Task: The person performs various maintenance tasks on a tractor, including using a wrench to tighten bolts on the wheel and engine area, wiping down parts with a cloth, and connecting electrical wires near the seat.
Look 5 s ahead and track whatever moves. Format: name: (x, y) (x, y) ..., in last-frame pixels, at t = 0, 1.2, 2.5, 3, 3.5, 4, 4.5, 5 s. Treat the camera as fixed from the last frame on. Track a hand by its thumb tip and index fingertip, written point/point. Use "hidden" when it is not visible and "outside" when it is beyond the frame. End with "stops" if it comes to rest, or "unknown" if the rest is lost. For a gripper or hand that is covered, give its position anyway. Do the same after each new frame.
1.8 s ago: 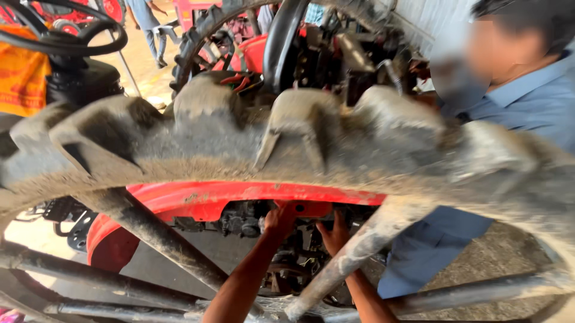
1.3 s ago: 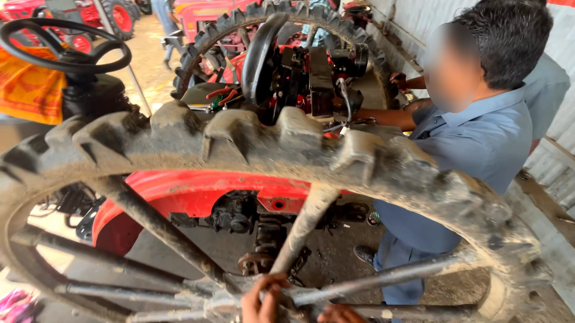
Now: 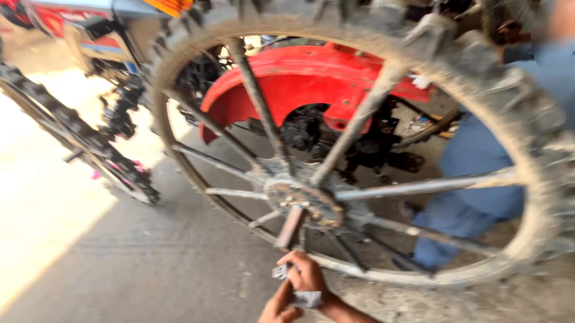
grey cloth rag: (301, 292) (185, 185) (164, 145) (194, 138) (210, 168) (221, 152) (206, 152) (218, 168)
left hand: (298, 310)/(295, 279) (191, 193)/(196, 190) (166, 139)/(169, 136) (205, 154)/(212, 158) (226, 171)/(234, 174) (230, 158)/(243, 164) (224, 152)/(233, 160) (243, 165)/(250, 172)
right hand: (293, 269)/(284, 262) (187, 157)/(181, 157) (175, 130)/(185, 130) (168, 118)/(170, 124) (207, 144)/(214, 145) (195, 142)/(213, 136) (191, 139)/(208, 133) (208, 150)/(223, 142)

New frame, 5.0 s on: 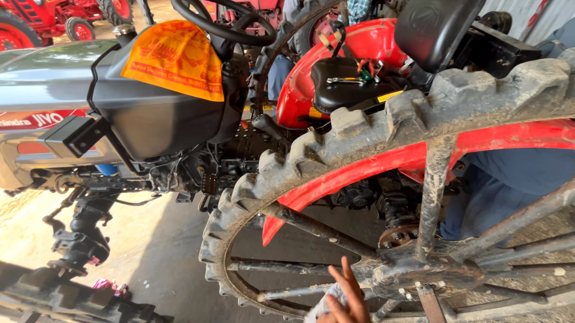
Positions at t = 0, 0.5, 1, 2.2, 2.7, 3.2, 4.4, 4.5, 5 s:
grey cloth rag: (325, 303) (305, 283) (331, 273) (311, 291) (294, 312) (207, 270) (248, 200) (257, 206) (260, 215)
left hand: (339, 279)/(345, 283) (305, 264)/(314, 270) (341, 276)/(339, 261) (319, 315)/(331, 305) (299, 321)/(305, 315) (207, 272)/(216, 263) (246, 210)/(257, 208) (249, 216)/(263, 206) (253, 227)/(260, 228)
right hand: (331, 295)/(331, 270) (332, 310)/(320, 282) (386, 273)/(349, 248) (346, 302)/(310, 283) outside/(295, 320) (272, 246)/(260, 234) (211, 194)/(212, 185) (213, 193)/(214, 184) (216, 190)/(219, 183)

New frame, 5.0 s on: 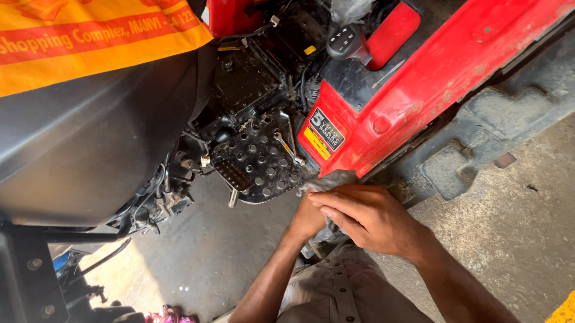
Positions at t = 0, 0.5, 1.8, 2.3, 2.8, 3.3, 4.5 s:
grey cloth rag: (331, 183) (294, 203) (260, 167) (277, 209) (241, 188) (250, 219) outside
left hand: (340, 202)/(343, 197) (310, 189)/(312, 173) (290, 178)/(281, 158) (290, 201)/(288, 182) (251, 196)/(230, 179) (236, 213)/(240, 200) outside
right hand: (325, 212)/(315, 198) (328, 197)/(318, 164) (275, 200)/(269, 160) (279, 197)/(272, 155) (330, 150)/(297, 127) (281, 202)/(261, 204) outside

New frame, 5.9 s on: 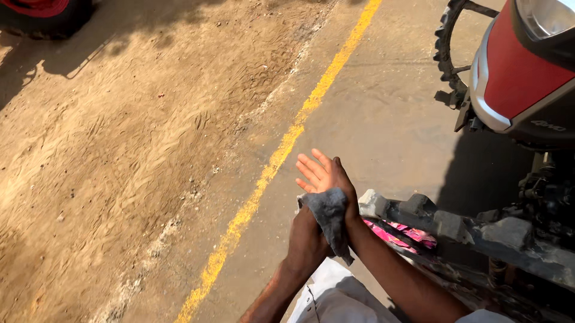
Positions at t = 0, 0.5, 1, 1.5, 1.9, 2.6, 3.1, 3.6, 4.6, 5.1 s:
grey cloth rag: (330, 218) (321, 154) (355, 119) (400, 111) (479, 76) outside outside outside outside outside
left hand: (337, 217)/(334, 203) (323, 154)/(333, 150) (359, 113)/(364, 116) (408, 111)/(408, 116) (478, 86)/(479, 97) outside outside outside outside outside
right hand: (340, 157)/(313, 148) (349, 122)/(336, 116) (392, 98)/(383, 96) (478, 94)/(475, 90) (554, 29)/(555, 26) outside outside outside outside outside

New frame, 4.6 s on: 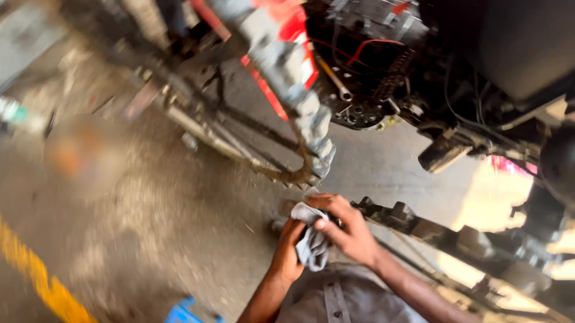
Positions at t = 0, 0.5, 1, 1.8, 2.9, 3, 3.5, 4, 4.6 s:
grey cloth rag: (311, 236) (317, 134) (338, 99) (363, 87) (391, 70) (392, 71) (393, 76) (383, 79) (334, 81)
black cable with white connector: hidden (335, 27) (335, 27) (357, 0) (405, 71) (415, 73) (373, 105) stops
thin red wire: (364, 47) (364, 47) (364, 47) (364, 47) (364, 47) (364, 47) (364, 47) (370, 41) (317, 73)
left hand: (302, 217)/(312, 210) (324, 135)/(331, 130) (354, 92)/(358, 87) (369, 85)/(366, 77) (404, 67)/(402, 66) (405, 69)/(403, 69) (407, 76)/(403, 76) (388, 82)/(390, 77) (339, 91)/(327, 80)
right hand: (316, 224)/(310, 206) (380, 142)/(373, 144) (369, 80)/(367, 79) (353, 43)/(353, 45) (437, 93)/(431, 93) (431, 111)/(427, 110) (437, 108)/(427, 113) (394, 32)/(385, 35) (321, 85)/(316, 83)

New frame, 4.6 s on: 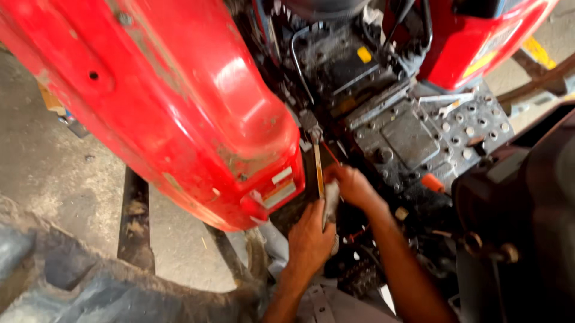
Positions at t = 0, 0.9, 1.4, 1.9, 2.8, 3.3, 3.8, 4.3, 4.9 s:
grey cloth rag: (331, 205) (318, 224) (324, 130) (275, 100) (283, 108) (282, 109) (293, 111) (304, 129) (310, 130)
thin red wire: (334, 159) (353, 204) (335, 212) (337, 181) stops
left hand: (331, 221)/(323, 198) (302, 200)/(314, 201) (328, 103)/(316, 107) (295, 114)/(295, 106) (292, 115)/(293, 105) (293, 118)/(295, 109) (313, 126)/(319, 118) (313, 148)/(321, 141) (312, 141)/(318, 132)
right hand: (330, 179)/(326, 174) (314, 211)/(315, 205) (320, 171)/(314, 169) (333, 133)/(328, 131) (280, 45)/(280, 26) (284, 39)/(284, 26) (309, 61)/(307, 58) (312, 113)/(312, 108) (308, 113)/(312, 107)

